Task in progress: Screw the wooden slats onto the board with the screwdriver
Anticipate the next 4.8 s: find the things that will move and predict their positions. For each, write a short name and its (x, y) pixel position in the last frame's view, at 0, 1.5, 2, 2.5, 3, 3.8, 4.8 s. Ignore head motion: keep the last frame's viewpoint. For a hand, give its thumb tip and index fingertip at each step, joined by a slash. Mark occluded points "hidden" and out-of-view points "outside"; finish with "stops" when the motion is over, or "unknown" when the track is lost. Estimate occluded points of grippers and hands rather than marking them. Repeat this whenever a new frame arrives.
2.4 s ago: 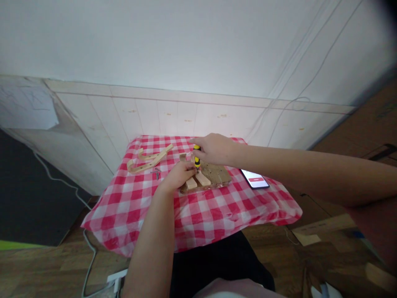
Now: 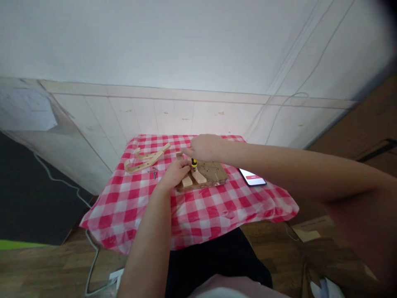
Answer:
yellow and black screwdriver: (194, 164) (203, 152) (214, 147) (214, 147) (210, 147) (207, 150) (206, 150)
left hand: (189, 169)/(196, 168) (184, 167)/(182, 155) (189, 173)/(180, 151) (190, 173)/(181, 152) (179, 157)/(181, 154) (169, 157)/(171, 150) (158, 160)/(159, 158)
right hand: (180, 151)/(195, 155) (203, 151)/(205, 152) (218, 142)/(217, 148) (217, 143)/(217, 148) (213, 143)/(214, 149) (212, 146)/(211, 153) (210, 148)/(209, 152)

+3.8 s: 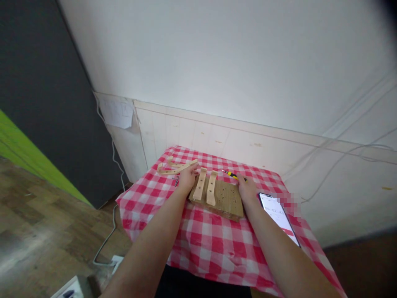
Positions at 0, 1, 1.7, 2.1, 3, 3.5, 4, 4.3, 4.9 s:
curved wooden slat: (172, 171) (178, 167) (197, 157) (216, 171) (227, 192) (225, 197) stops
left hand: (195, 170)/(199, 164) (185, 169)/(187, 168) (197, 169)/(202, 166) (213, 180)/(217, 177) (224, 210)/(229, 200) (220, 196)/(227, 195) (225, 193)/(228, 198) (221, 187)/(225, 195) (224, 192)/(228, 200)

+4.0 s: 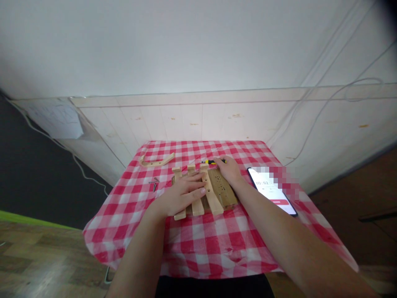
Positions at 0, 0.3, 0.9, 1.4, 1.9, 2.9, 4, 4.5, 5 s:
yellow and black screwdriver: (212, 162) (211, 162) (212, 162) (215, 163) (214, 163) (211, 163) (220, 153) (218, 153) (227, 151)
left hand: (206, 190)/(212, 192) (199, 185)/(208, 190) (205, 189)/(212, 195) (179, 171)/(186, 181) (158, 177)/(164, 170) (155, 186)/(160, 184) (200, 180)/(203, 180) (203, 175)/(202, 180) (204, 178)/(202, 182)
right hand: (214, 158)/(215, 163) (215, 158)/(216, 163) (215, 158)/(216, 163) (215, 159)/(216, 163) (215, 160)/(216, 165) (209, 168)/(213, 164) (220, 155)/(220, 154) (218, 154)/(219, 153) (222, 151)/(225, 152)

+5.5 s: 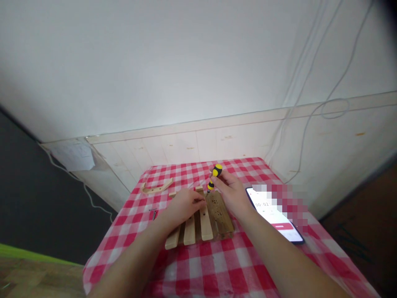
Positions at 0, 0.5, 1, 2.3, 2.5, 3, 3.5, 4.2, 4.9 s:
yellow and black screwdriver: (214, 177) (208, 184) (209, 184) (206, 182) (207, 180) (208, 181) (221, 186) (208, 198) (211, 195)
left hand: (204, 203)/(203, 208) (205, 203)/(202, 208) (207, 203)/(204, 208) (199, 201)/(198, 205) (194, 200)/(197, 203) (197, 214)/(200, 213) (198, 216)/(202, 210) (198, 211)/(195, 219) (205, 218)/(204, 209)
right hand: (211, 177)/(209, 178) (205, 185)/(204, 184) (204, 187)/(204, 184) (203, 187)/(203, 184) (205, 185)/(205, 182) (207, 184)/(207, 180) (218, 181)/(221, 184) (203, 204)/(206, 200) (205, 202)/(207, 203)

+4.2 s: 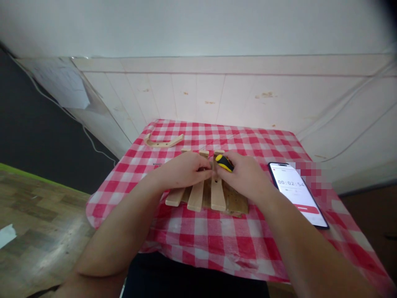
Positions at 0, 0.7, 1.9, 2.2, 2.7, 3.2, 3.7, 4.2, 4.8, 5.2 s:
yellow and black screwdriver: (224, 162) (228, 160) (227, 163) (228, 163) (228, 163) (226, 165) (223, 165) (227, 164) (239, 146) (237, 148)
left hand: (211, 173)/(206, 181) (217, 182)/(215, 173) (211, 171)/(218, 176) (211, 171)/(218, 176) (210, 172)/(217, 177) (209, 172)/(215, 177) (211, 171)/(214, 175) (215, 172)/(215, 175) (214, 173)/(212, 178) (214, 173)/(211, 177)
right hand: (218, 168)/(220, 165) (219, 165)/(220, 168) (220, 170)/(222, 171) (220, 170)/(224, 172) (221, 170)/(223, 170) (219, 172)/(221, 171) (219, 170)/(220, 169) (219, 170)/(222, 171) (234, 144)/(230, 138) (229, 147)/(228, 139)

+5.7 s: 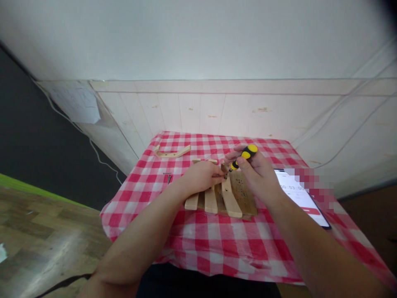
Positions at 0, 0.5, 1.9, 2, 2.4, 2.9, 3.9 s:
left hand: (223, 179)/(221, 183) (223, 179)/(220, 183) (229, 191)/(224, 180) (229, 190)/(224, 180) (220, 188)/(225, 186) stops
right hand: (236, 157)/(233, 151) (233, 159)/(231, 153) (232, 161)/(231, 153) (235, 159)/(238, 142) (247, 157)/(241, 138) (247, 154)/(244, 140) (238, 159)/(239, 137)

